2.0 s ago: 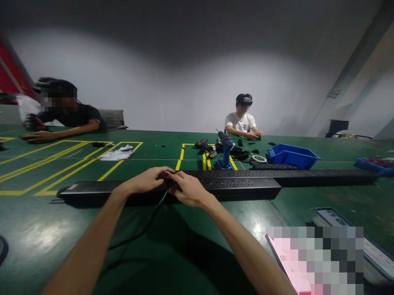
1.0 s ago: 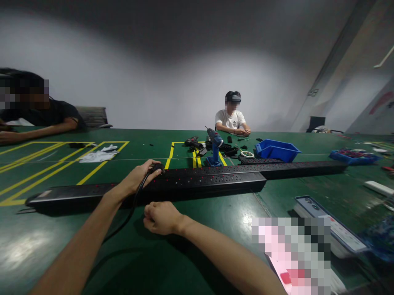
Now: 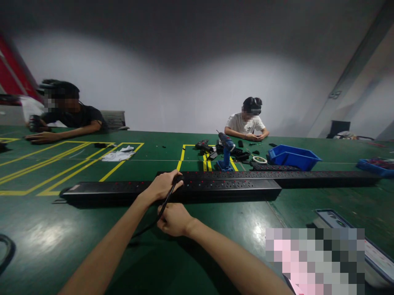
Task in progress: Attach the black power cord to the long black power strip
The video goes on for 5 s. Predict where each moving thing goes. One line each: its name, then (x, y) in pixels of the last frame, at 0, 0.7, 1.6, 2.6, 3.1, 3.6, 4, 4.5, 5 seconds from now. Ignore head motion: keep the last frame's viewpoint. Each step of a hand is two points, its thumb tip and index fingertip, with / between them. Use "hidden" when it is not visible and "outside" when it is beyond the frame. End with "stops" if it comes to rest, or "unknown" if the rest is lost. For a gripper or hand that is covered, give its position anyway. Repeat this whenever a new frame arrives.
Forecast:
black power cord with plug: (164, 205) (172, 207) (173, 206) (175, 207) (174, 209) (172, 210) (172, 212) (174, 214) (175, 211)
left hand: (182, 181)/(182, 175) (182, 185)/(182, 177) (181, 187)/(183, 178) (186, 171)/(188, 171) (200, 170)/(195, 172) (199, 169)/(194, 173) (199, 170)/(193, 174) (199, 167)/(193, 173) (196, 166)/(192, 170)
right hand: (161, 220)/(163, 219) (161, 218)/(163, 216) (171, 199)/(172, 208) (179, 188)/(177, 201) (180, 188)/(177, 200) (181, 188)/(178, 200) (181, 188)/(179, 202) (180, 190)/(179, 204) (184, 186)/(181, 201)

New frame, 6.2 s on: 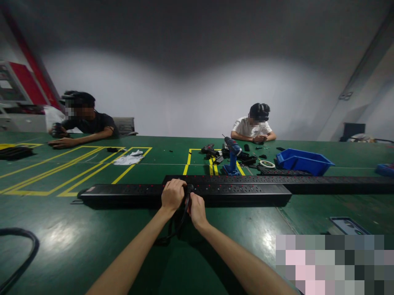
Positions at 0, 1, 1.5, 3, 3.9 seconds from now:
right hand: (193, 192)/(187, 203) (194, 195)/(190, 195) (191, 196)/(191, 183) (190, 195)/(190, 183) (190, 193)/(187, 184)

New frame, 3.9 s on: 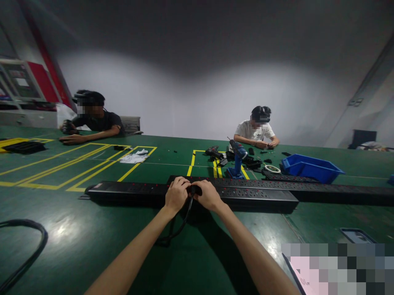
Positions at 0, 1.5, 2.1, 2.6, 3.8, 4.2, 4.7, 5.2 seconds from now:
black power cord with plug: (188, 214) (189, 213) (190, 212) (188, 214) (188, 213) (189, 212) (188, 211) (199, 227)
right hand: (195, 194)/(192, 186) (195, 195)/(192, 186) (196, 194)/(193, 185) (196, 193)/(192, 185) (196, 192)/(193, 184) (196, 191)/(192, 184) (196, 190)/(193, 182) (197, 210)/(191, 198)

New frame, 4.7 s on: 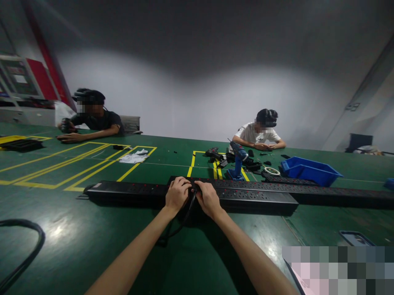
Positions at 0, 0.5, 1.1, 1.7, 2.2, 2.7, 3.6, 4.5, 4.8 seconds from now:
black power cord with plug: (188, 212) (200, 229) (202, 235) stops
long black power strip: (188, 197) (189, 197) (187, 196) (188, 196) (191, 197) (185, 196) (177, 195) (166, 197) (166, 197)
left hand: (188, 187)/(193, 187) (187, 187)/(193, 189) (192, 185)/(188, 178) (192, 185)/(185, 175) (193, 185)/(191, 181) stops
right hand: (197, 191)/(194, 183) (198, 211)/(192, 200) (252, 200)/(258, 186) (282, 197)/(297, 198) (287, 198)/(298, 199) (278, 196)/(286, 199) (274, 195)/(279, 195) (167, 216)/(165, 211) (149, 259)/(149, 253)

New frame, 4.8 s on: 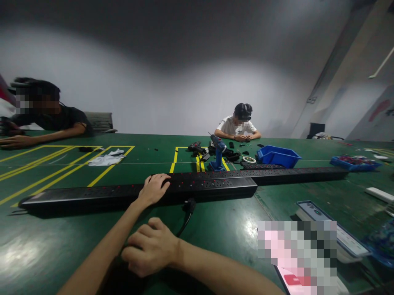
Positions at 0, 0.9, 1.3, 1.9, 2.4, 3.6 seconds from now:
black power cord with plug: (184, 226) (179, 232) (172, 226) (169, 210) stops
long black power strip: (147, 196) (146, 196) (149, 196) (152, 193) stops
right hand: (128, 259)/(129, 253) (196, 210)/(186, 196) (181, 207)/(178, 195) (178, 187)/(172, 179) (177, 187)/(172, 179) (173, 187)/(170, 180)

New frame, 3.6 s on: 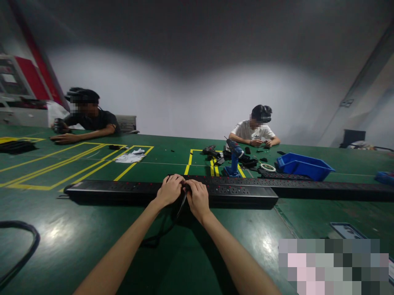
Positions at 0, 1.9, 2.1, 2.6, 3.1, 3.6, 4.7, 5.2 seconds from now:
left hand: (180, 184)/(185, 183) (206, 174)/(201, 176) (205, 173)/(200, 176) (206, 171)/(200, 176) (205, 171)/(200, 177) (199, 166)/(199, 171) (181, 184)/(182, 170) (181, 185)/(182, 171)
right hand: (188, 190)/(185, 182) (192, 189)/(190, 188) (192, 190)/(191, 190) (189, 193)/(188, 186) (189, 194)/(187, 188) (197, 193)/(194, 186) (183, 172)/(185, 173) (182, 174)/(185, 173)

